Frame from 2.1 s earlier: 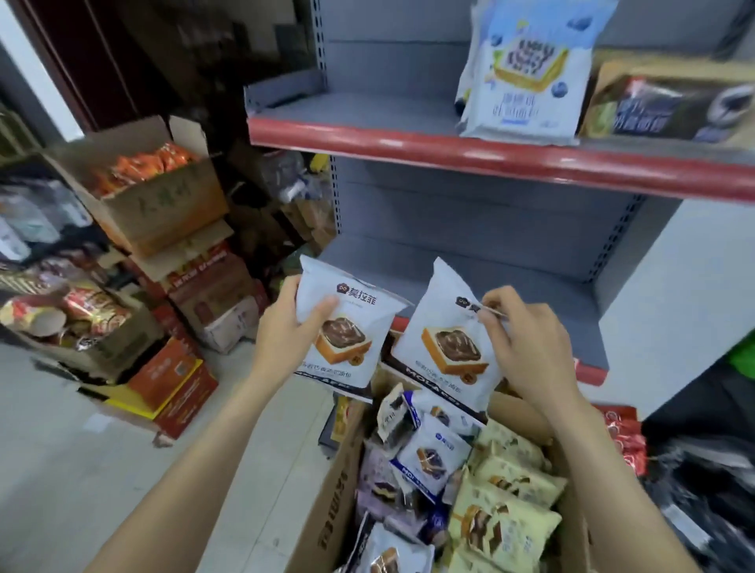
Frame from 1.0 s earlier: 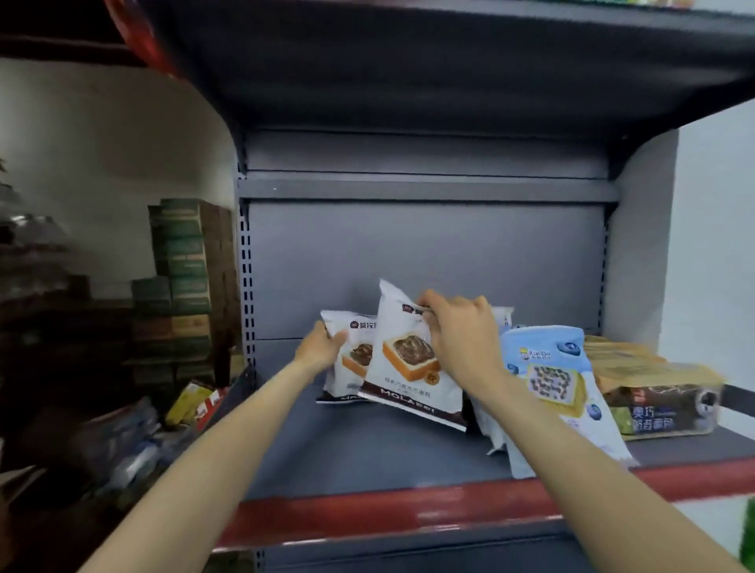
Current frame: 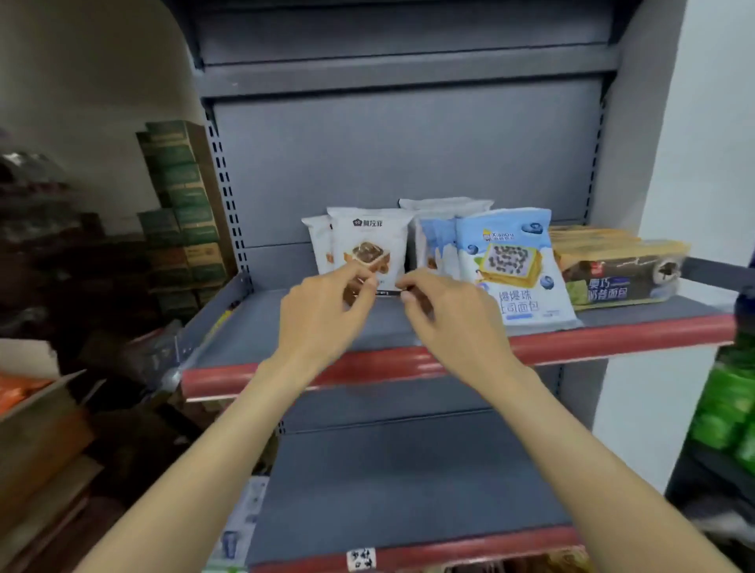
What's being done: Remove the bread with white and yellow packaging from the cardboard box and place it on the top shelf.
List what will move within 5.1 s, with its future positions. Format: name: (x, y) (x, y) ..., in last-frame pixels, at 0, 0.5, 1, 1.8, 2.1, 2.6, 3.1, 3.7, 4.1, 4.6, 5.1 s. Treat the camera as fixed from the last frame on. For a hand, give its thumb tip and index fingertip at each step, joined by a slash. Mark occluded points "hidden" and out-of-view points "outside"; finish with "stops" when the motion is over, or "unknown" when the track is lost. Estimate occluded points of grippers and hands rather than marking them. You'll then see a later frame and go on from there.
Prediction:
white chocolate toast packet: outside outside outside outside outside outside outside (552, 533) (428, 284) (370, 246) (370, 269)
white and blue blueberry toast packet: outside outside outside outside outside outside outside (344, 518) (319, 247) (325, 263) (323, 262)
left hand: (373, 271)/(375, 281) outside outside outside outside outside outside (270, 404)/(275, 401) (300, 203)/(300, 210) (316, 236)/(317, 247) (337, 249)/(343, 249)
right hand: (407, 291)/(399, 285) outside outside outside outside outside outside (505, 380)/(481, 371) (448, 189)/(433, 192) (367, 198)/(353, 192) (379, 248)/(377, 226)

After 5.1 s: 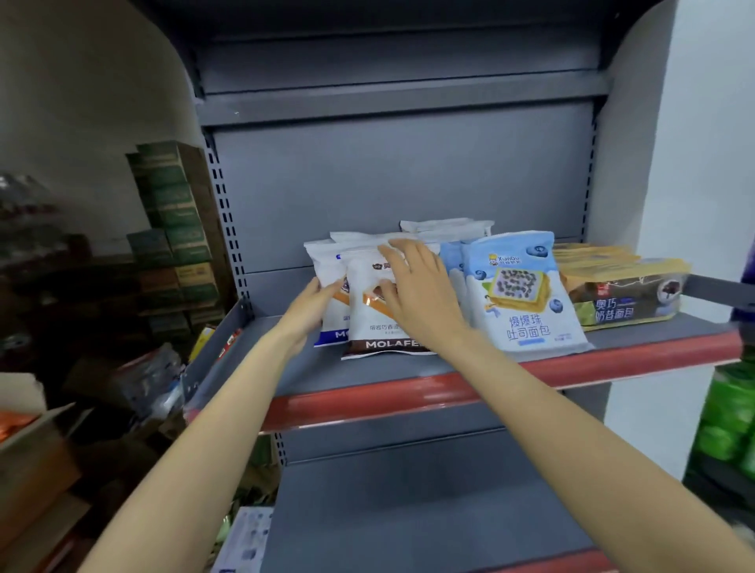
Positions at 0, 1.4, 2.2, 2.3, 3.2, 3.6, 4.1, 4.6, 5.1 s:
white chocolate toast packet: (382, 301) hidden hidden hidden hidden (380, 324) stops
white and blue blueberry toast packet: hidden outside outside outside outside outside (407, 256) (386, 312) (386, 312)
yellow mousse bread packet: outside outside outside outside outside outside (254, 317) (232, 236) (238, 255)
left hand: (343, 278)/(347, 276) outside outside outside outside outside (211, 359)/(183, 342) (215, 275)/(197, 249) (241, 315)/(223, 279)
right hand: (387, 277)/(383, 254) outside outside outside outside (575, 518)/(566, 503) (426, 186)/(423, 180) (279, 235)/(300, 208) (276, 265)/(269, 209)

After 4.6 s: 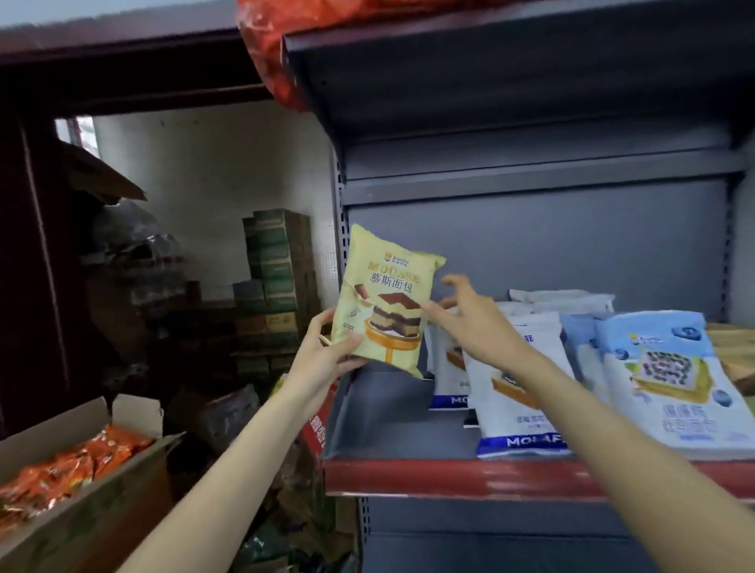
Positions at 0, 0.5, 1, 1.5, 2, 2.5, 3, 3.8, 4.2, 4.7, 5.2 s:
yellow mousse bread packet: (387, 301) (373, 315) (379, 339) (382, 357) stops
yellow mousse bread packet: outside outside outside outside outside outside outside outside outside outside (481, 504)
yellow mousse bread packet: hidden hidden hidden hidden hidden hidden outside outside outside outside (678, 537)
left hand: (362, 334)/(345, 309) (365, 371)/(348, 335) (357, 370)/(342, 348) (384, 393)/(385, 387) outside outside outside outside outside outside (428, 510)/(378, 452)
right hand: (423, 302)/(437, 278) (398, 326)/(397, 275) (396, 352)/(413, 318) (459, 429)/(463, 432) outside outside outside unknown

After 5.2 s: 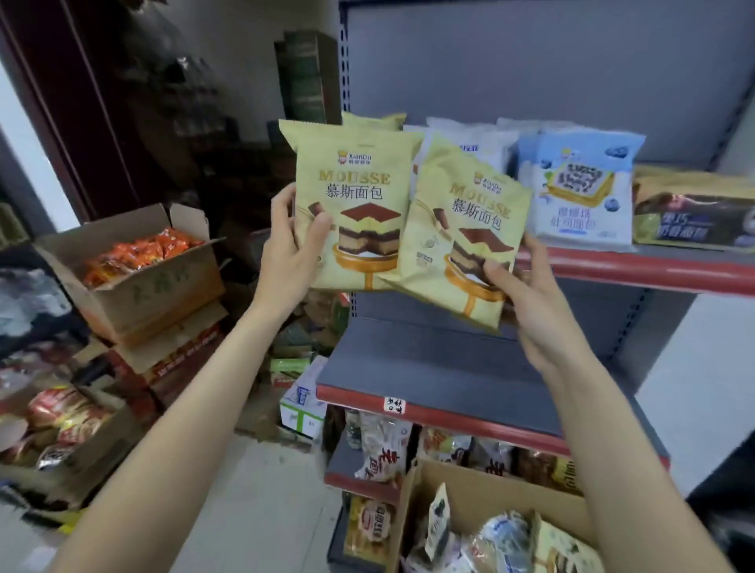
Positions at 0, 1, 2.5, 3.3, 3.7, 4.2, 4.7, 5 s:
yellow mousse bread packet: (352, 207) (343, 148) hidden hidden hidden hidden (364, 118) (364, 118)
yellow mousse bread packet: (462, 234) (364, 152) hidden hidden hidden (370, 126) stops
yellow mousse bread packet: (566, 552) (566, 552) (566, 552) outside (575, 571) (502, 388) (387, 196) (362, 142)
left hand: (324, 212)/(303, 182) (348, 165)/(347, 143) (479, 530)/(485, 520) outside/(550, 543) (558, 571)/(548, 523) (477, 388)/(465, 364) (365, 203)/(342, 175) (344, 145)/(326, 123)
right hand: (486, 262)/(504, 227) (381, 162)/(401, 114) outside outside outside (562, 431)/(555, 406) (427, 237)/(429, 195) (399, 198)/(399, 171)

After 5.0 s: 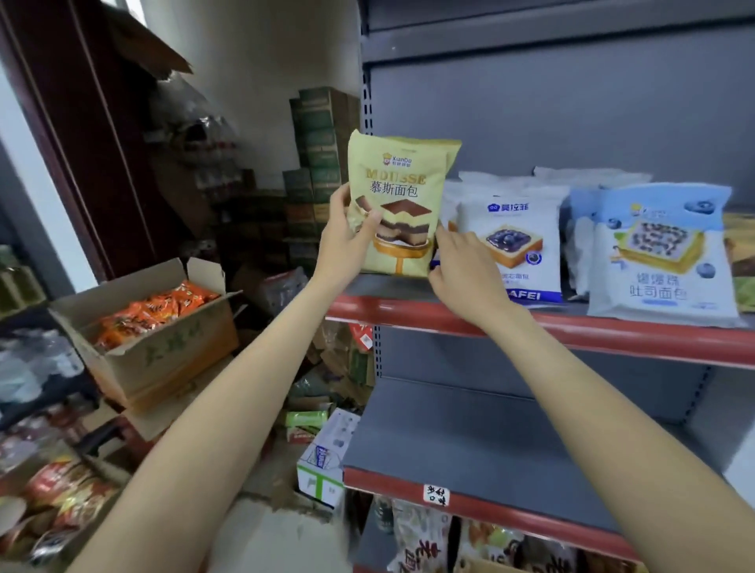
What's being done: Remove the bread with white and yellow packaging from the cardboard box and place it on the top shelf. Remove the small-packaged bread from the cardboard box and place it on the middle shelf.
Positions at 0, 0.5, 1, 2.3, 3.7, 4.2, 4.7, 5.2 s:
yellow mousse bread packet: (399, 207) (398, 235) (396, 245) hidden hidden hidden hidden hidden
small white and gold K17 bread packet: outside outside outside outside outside (577, 472) (565, 403) (535, 362)
small white and gold K17 bread packet: outside outside outside outside outside (702, 512) (681, 434) (641, 379)
left hand: (377, 209)/(355, 186) (386, 227)/(368, 206) (441, 353)/(449, 344) outside outside (658, 453)/(637, 452) (611, 404)/(616, 419) (580, 376)/(574, 380)
right hand: (440, 264)/(438, 233) (433, 265)/(441, 271) (500, 403)/(490, 377) outside outside outside outside (724, 408)/(726, 408)

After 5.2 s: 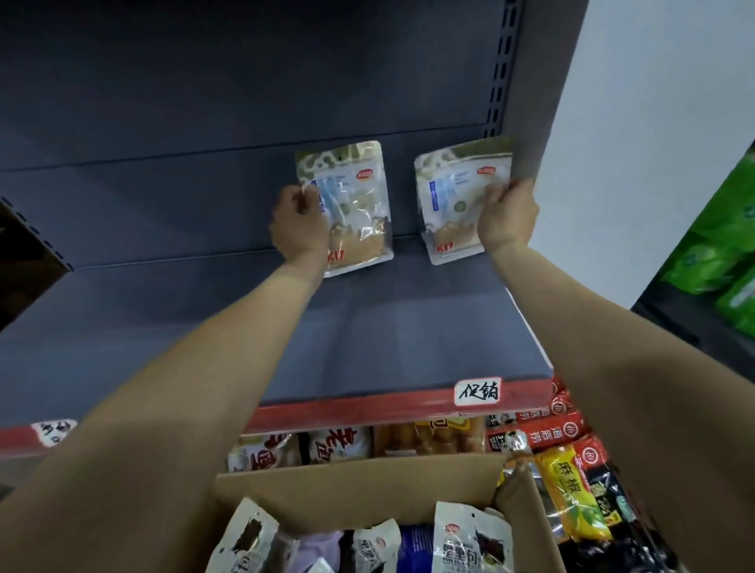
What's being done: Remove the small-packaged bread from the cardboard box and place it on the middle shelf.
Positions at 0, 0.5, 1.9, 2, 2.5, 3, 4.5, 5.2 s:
small white and gold K17 bread packet: (349, 208) (389, 220) (389, 220) (389, 220) (389, 220) (389, 220) hidden hidden
small white and gold K17 bread packet: (461, 201) (472, 213) (472, 213) (472, 213) (472, 213) (472, 213) hidden hidden
small white dark-bread packet: (250, 540) (250, 540) outside outside (304, 401) (390, 220) hidden hidden
small white dark-bread packet: (472, 541) (472, 541) (472, 541) outside (493, 433) (485, 236) hidden hidden
left hand: (312, 186)/(316, 197) (392, 278)/(400, 264) outside/(239, 572) outside/(242, 565) (246, 345)/(239, 366) (357, 191)/(361, 204) outside outside
right hand: (497, 185)/(504, 187) (474, 325)/(456, 292) outside/(501, 569) outside (627, 378)/(613, 383) (550, 173)/(541, 177) outside outside

